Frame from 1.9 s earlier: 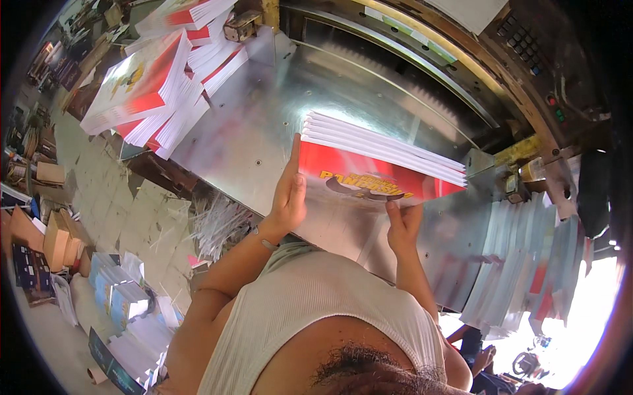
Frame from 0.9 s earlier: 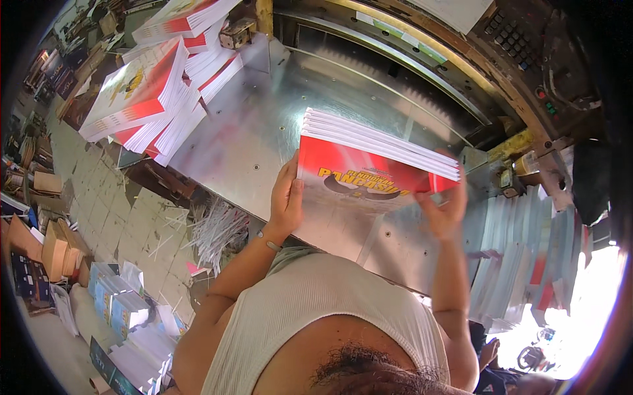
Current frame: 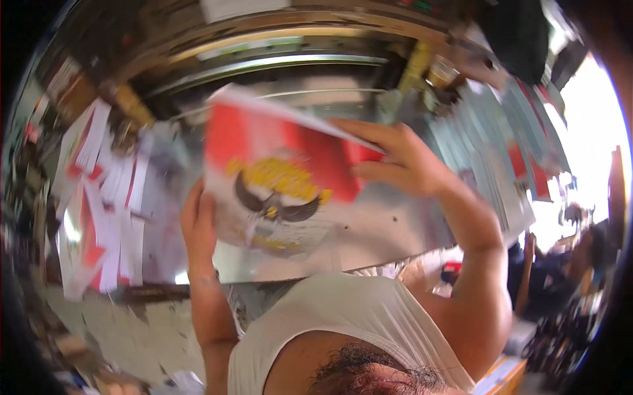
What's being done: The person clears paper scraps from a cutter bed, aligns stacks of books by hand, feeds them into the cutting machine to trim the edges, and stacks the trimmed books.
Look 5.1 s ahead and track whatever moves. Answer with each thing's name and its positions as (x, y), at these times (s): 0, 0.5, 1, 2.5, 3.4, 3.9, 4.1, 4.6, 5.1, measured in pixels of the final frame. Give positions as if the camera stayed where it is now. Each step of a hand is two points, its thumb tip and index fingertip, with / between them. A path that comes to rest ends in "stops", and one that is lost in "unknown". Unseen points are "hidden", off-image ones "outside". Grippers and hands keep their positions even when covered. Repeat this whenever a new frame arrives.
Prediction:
stack of red and white books: (282, 178) (326, 196) (261, 104) (212, 89) (214, 93) stops
stack of red and white books: hidden hidden hidden hidden hidden (557, 127) (557, 127) (558, 146) (584, 140)
left hand: (207, 194)/(207, 179) (308, 153)/(306, 131) (176, 149)/(173, 148) (186, 146)/(190, 144) (206, 140)/(200, 138) (229, 156)/(213, 143) (229, 169)/(214, 154) (224, 179)/(210, 165) (225, 177)/(212, 164)
right hand: (358, 169)/(338, 120) (383, 209)/(380, 199) (303, 104)/(299, 106) (223, 102)/(220, 93) (331, 203)/(340, 152) (575, 180)/(585, 172) (571, 184)/(584, 162) (574, 196)/(586, 188) (588, 161)/(596, 176)

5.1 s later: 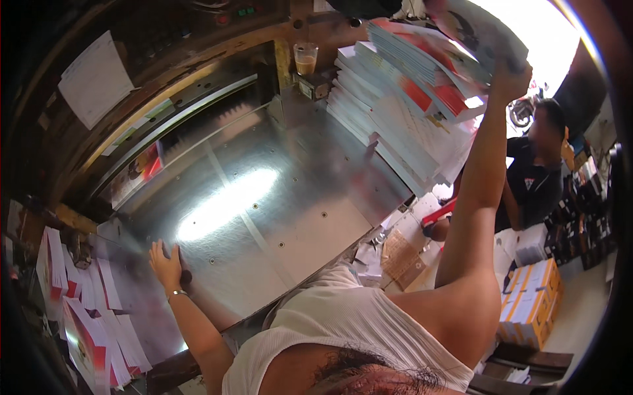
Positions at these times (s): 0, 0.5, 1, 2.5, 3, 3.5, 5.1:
stack of red and white books: (480, 30) (533, 69) (224, 212) (186, 268) (182, 254) (189, 243) (194, 243)
left hand: (174, 247)/(159, 241) (201, 232)/(184, 220) (190, 266)/(185, 253) (151, 295)/(144, 285) (144, 287)/(133, 275) (160, 289)/(152, 272) (178, 300)/(161, 291)
right hand: (497, 48)/(515, 56) (587, 146)/(592, 141) (309, 197)/(306, 173) (295, 141)/(301, 119) (222, 240)/(211, 217) (221, 248)/(213, 220) (230, 246)/(224, 224)

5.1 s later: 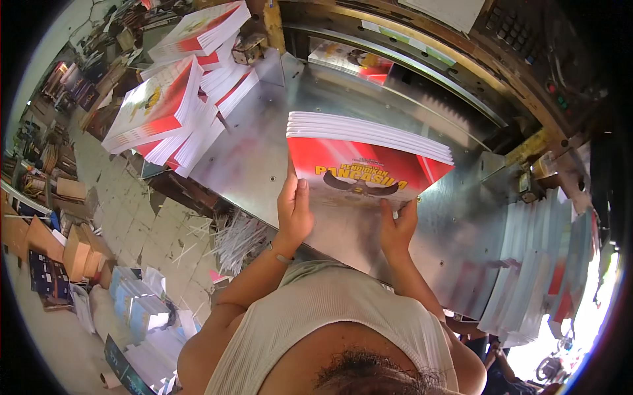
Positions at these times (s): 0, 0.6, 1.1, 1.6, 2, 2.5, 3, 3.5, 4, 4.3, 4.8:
stack of red and white books: (364, 163) (357, 165) (399, 156) (424, 224) (443, 155) (426, 91) (426, 90) (418, 91) stops
left hand: (304, 180)/(297, 156) (300, 186)/(299, 162) (311, 172)/(311, 148) (427, 175)/(434, 149) (428, 115)/(402, 91) (410, 83)/(403, 91) (409, 79)/(412, 84) (404, 78)/(414, 81) (360, 59)/(363, 66) (328, 54)/(337, 71) (325, 54)/(337, 70)
right hand: (384, 200)/(399, 184) (433, 172)/(420, 119) (472, 205)/(470, 165) (458, 269)/(458, 265) (480, 192)/(476, 190) (471, 123)/(467, 122) (467, 118)/(466, 119) (445, 103)/(434, 108) (431, 99)/(425, 99) stops

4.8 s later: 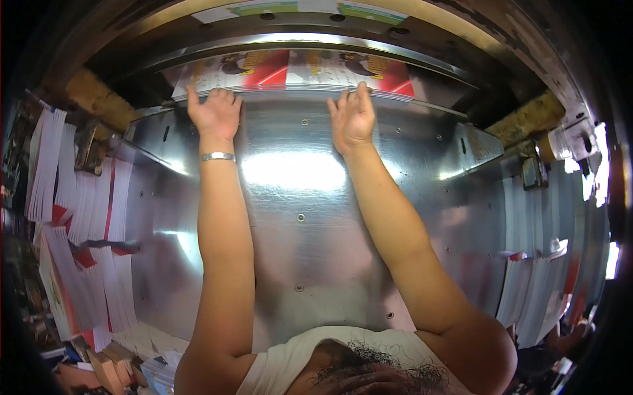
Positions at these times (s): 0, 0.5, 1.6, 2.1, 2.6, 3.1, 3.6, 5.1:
left hand: (186, 85)/(219, 88) (189, 84)/(221, 90) (192, 82)/(225, 86) (276, 155)/(256, 138) (231, 345)/(205, 316) (208, 329)/(188, 309) stops
right hand: (366, 85)/(361, 84) (362, 85)/(365, 88) (370, 86)/(366, 83) (360, 86)/(360, 88) (343, 269)/(352, 208) (404, 338)/(406, 312) (409, 338)/(403, 318) (410, 339)/(403, 318)

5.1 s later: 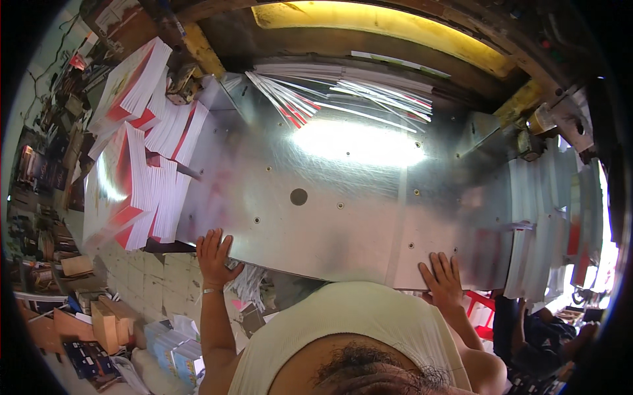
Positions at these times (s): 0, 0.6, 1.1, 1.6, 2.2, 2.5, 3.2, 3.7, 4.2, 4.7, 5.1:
bunch of white paper strips: (341, 101) (341, 101) (314, 92) (239, 133) (383, 110) (378, 98) (381, 103) (341, 161) (239, 288) (245, 272) hidden
left hand: (239, 260)/(228, 237) (272, 164)/(241, 145) (269, 162)/(238, 144) (247, 151)/(215, 141) (248, 152)/(220, 140) (249, 152)/(221, 141) (252, 153)/(226, 144) (264, 211)/(231, 187) (255, 272)/(260, 268) (229, 268)/(248, 269) (222, 266)/(205, 271)
right hand: (426, 296)/(421, 266) (319, 158)/(320, 128) (295, 85)/(309, 65) (267, 162)/(255, 144) (411, 144)/(414, 108) (407, 119)/(399, 83) (405, 118)/(402, 90) (377, 176)/(363, 150) (290, 292)/(279, 295) (333, 256)/(317, 247) (431, 119)/(437, 110)

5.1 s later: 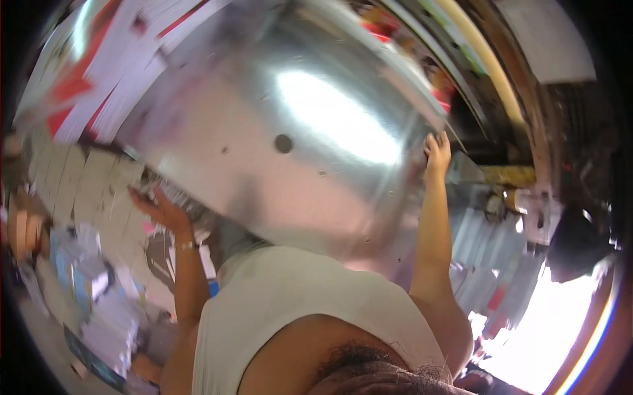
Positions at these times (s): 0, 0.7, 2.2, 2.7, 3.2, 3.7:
stack of red and white books: (417, 74) (419, 71) (335, 155) (339, 151) (337, 149) (252, 141)
left hand: (156, 187)/(134, 187) (201, 165)/(187, 145) (330, 253)/(321, 218) (332, 249)/(325, 214) (300, 240)/(291, 203) (195, 186)/(179, 160)
right hand: (431, 137)/(437, 132) (447, 102)/(446, 102) (320, 177)/(339, 141) (326, 170)/(340, 138) (368, 169)/(394, 136) (353, 91)/(367, 79)

